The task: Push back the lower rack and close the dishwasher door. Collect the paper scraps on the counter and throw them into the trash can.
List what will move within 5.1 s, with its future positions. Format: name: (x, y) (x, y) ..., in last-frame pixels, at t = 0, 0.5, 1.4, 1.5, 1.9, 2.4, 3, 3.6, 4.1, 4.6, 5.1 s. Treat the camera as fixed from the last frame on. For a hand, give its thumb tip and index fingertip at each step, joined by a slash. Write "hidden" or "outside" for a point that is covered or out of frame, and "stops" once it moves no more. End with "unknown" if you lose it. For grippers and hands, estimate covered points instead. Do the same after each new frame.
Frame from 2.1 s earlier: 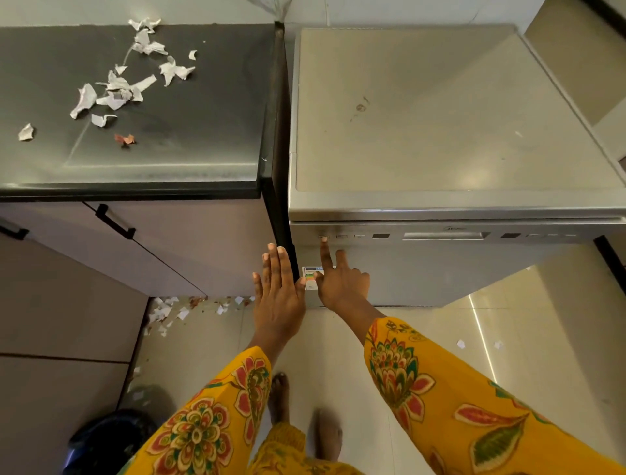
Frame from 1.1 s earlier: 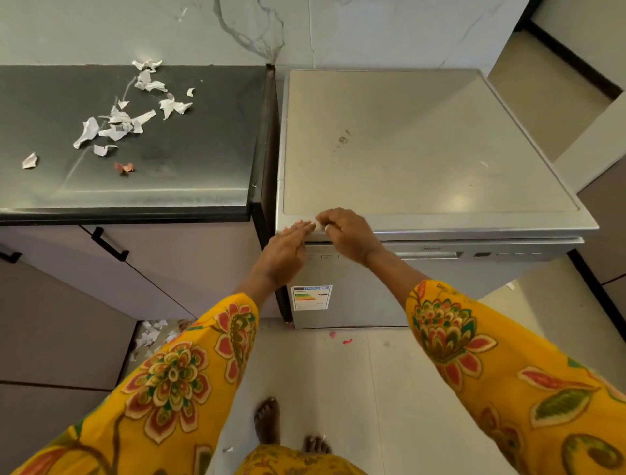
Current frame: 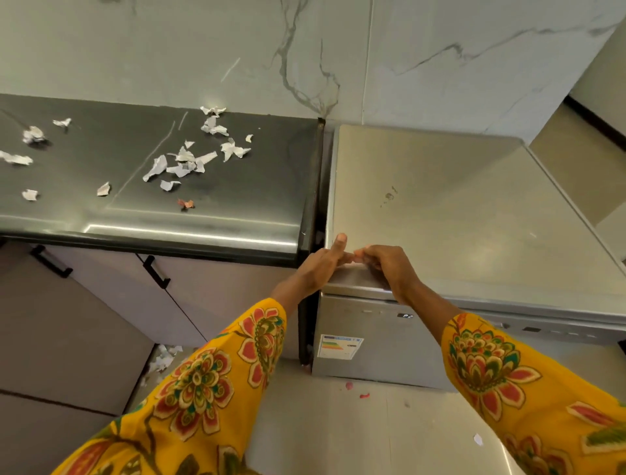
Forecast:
bunch of white paper scraps: (188, 162) (188, 162) (188, 161) (190, 161) (206, 160) (216, 157) (209, 159) (196, 169) (196, 172) (183, 169) (155, 173)
left hand: (346, 234)/(357, 261) (234, 200)/(247, 214) (176, 180)/(148, 159) (184, 177)/(148, 151) (192, 158)/(168, 144) (203, 129)/(196, 126) (196, 121)/(209, 129) (183, 132)/(200, 148) (179, 146)/(190, 150) (157, 138)/(171, 142) (107, 155)/(100, 156)
right hand: (367, 248)/(354, 261) (250, 223)/(254, 209) (177, 183)/(203, 162) (183, 176)/(212, 154) (214, 154)/(240, 133) (204, 132)/(219, 120) (196, 129)/(200, 139) (180, 180)/(182, 145) (175, 177)/(184, 143) (159, 170)/(173, 154) (138, 175)/(149, 161)

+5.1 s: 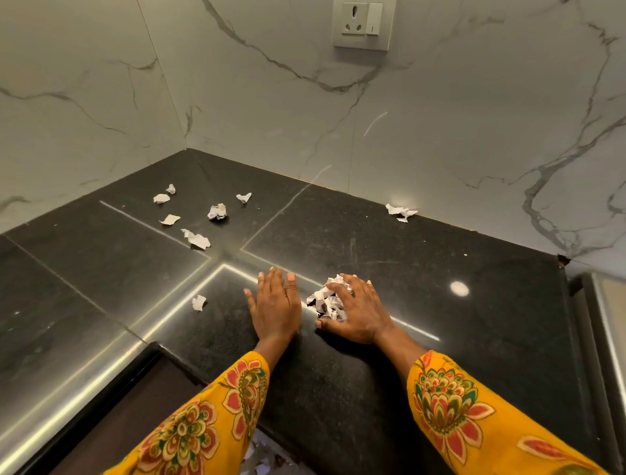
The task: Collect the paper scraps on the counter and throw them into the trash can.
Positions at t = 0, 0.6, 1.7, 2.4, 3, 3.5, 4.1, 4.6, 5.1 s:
bunch of white paper scraps: (329, 301) (348, 288) (354, 271) (349, 289) (344, 299) (312, 308) outside outside outside
left hand: (288, 276)/(277, 266) (337, 267)/(343, 272) (337, 260)/(339, 253) (343, 271)/(346, 272) (329, 290)/(337, 283) (303, 292)/(306, 289) (142, 440)/(148, 447) outside outside
right hand: (319, 322)/(326, 282) (322, 321)/(337, 270) (341, 268)/(332, 270) (357, 262)/(350, 252) (355, 291)/(345, 284) (320, 292)/(309, 293) (160, 441)/(146, 440) outside outside

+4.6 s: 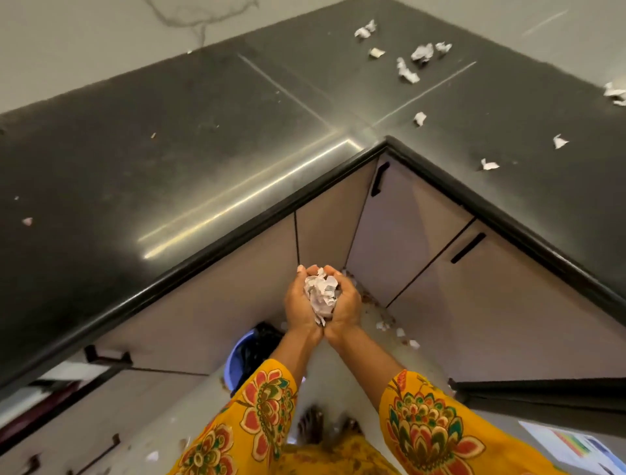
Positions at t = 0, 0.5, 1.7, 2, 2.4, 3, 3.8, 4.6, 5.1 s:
bunch of white paper scraps: (321, 293) (265, 370) hidden hidden hidden hidden hidden hidden hidden
bunch of white paper scraps: (420, 56) (420, 56) (420, 56) (420, 56) (420, 56) (420, 56) (451, 51) (522, 86) (537, 101)
left hand: (305, 267)/(317, 274) (244, 359)/(260, 351) (371, 223)/(388, 224) (452, 156)/(470, 164) (452, 111)/(440, 115) (435, 67)/(415, 50) (471, 45)/(458, 41) (536, 73)/(528, 84) (531, 63)/(545, 68)
right hand: (326, 275)/(319, 273) (273, 354)/(258, 359) (430, 223)/(413, 235) (501, 171)/(489, 180) (474, 156)/(495, 137) (543, 109)/(568, 113) (574, 81)/(590, 84) (563, 82)/(558, 93) (558, 85)/(562, 91)

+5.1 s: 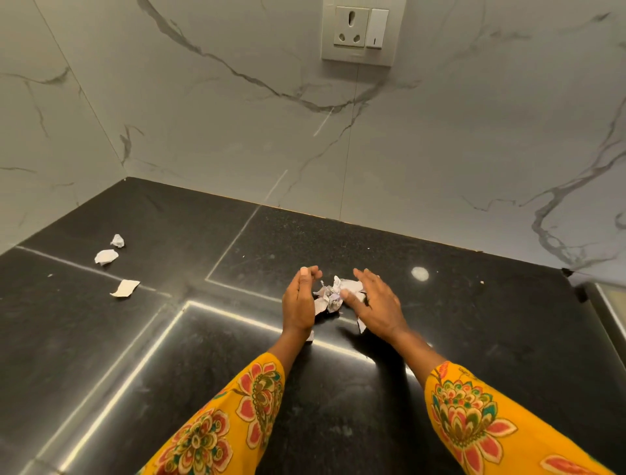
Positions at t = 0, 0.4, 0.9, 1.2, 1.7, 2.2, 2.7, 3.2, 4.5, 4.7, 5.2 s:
bunch of white paper scraps: (335, 297) (283, 310) (204, 297) (198, 293) (208, 282) (227, 281) (244, 278) (226, 280) (211, 289) (216, 293) (236, 317)
left hand: (305, 270)/(322, 269) (232, 274)/(247, 273) (137, 275)/(128, 277) (138, 262)/(105, 257) (153, 247)/(135, 237) (203, 251)/(221, 262) (231, 267)/(242, 269) (210, 261)/(229, 264) (180, 273)/(191, 270) (182, 278)/(195, 275) (215, 297)/(222, 299)
right hand: (343, 289)/(353, 270) (262, 342)/(281, 282) (184, 317)/(201, 276) (176, 301)/(190, 267) (188, 286)/(205, 259) (235, 269)/(249, 254) (242, 264)/(228, 265) (231, 254)/(219, 262) (246, 287)/(243, 282) (245, 284)/(240, 274) (238, 291)/(230, 287)

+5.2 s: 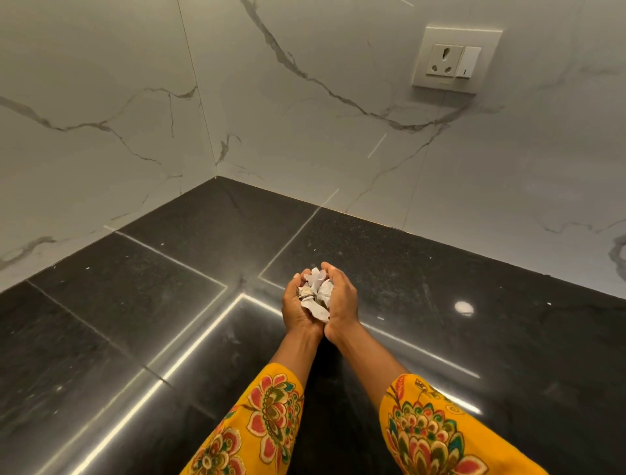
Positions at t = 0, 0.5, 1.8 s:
bunch of white paper scraps: (316, 293) (357, 404) outside
left hand: (303, 272)/(310, 273) (337, 375)/(359, 379) outside
right hand: (323, 270)/(316, 266) (363, 369)/(360, 364) outside

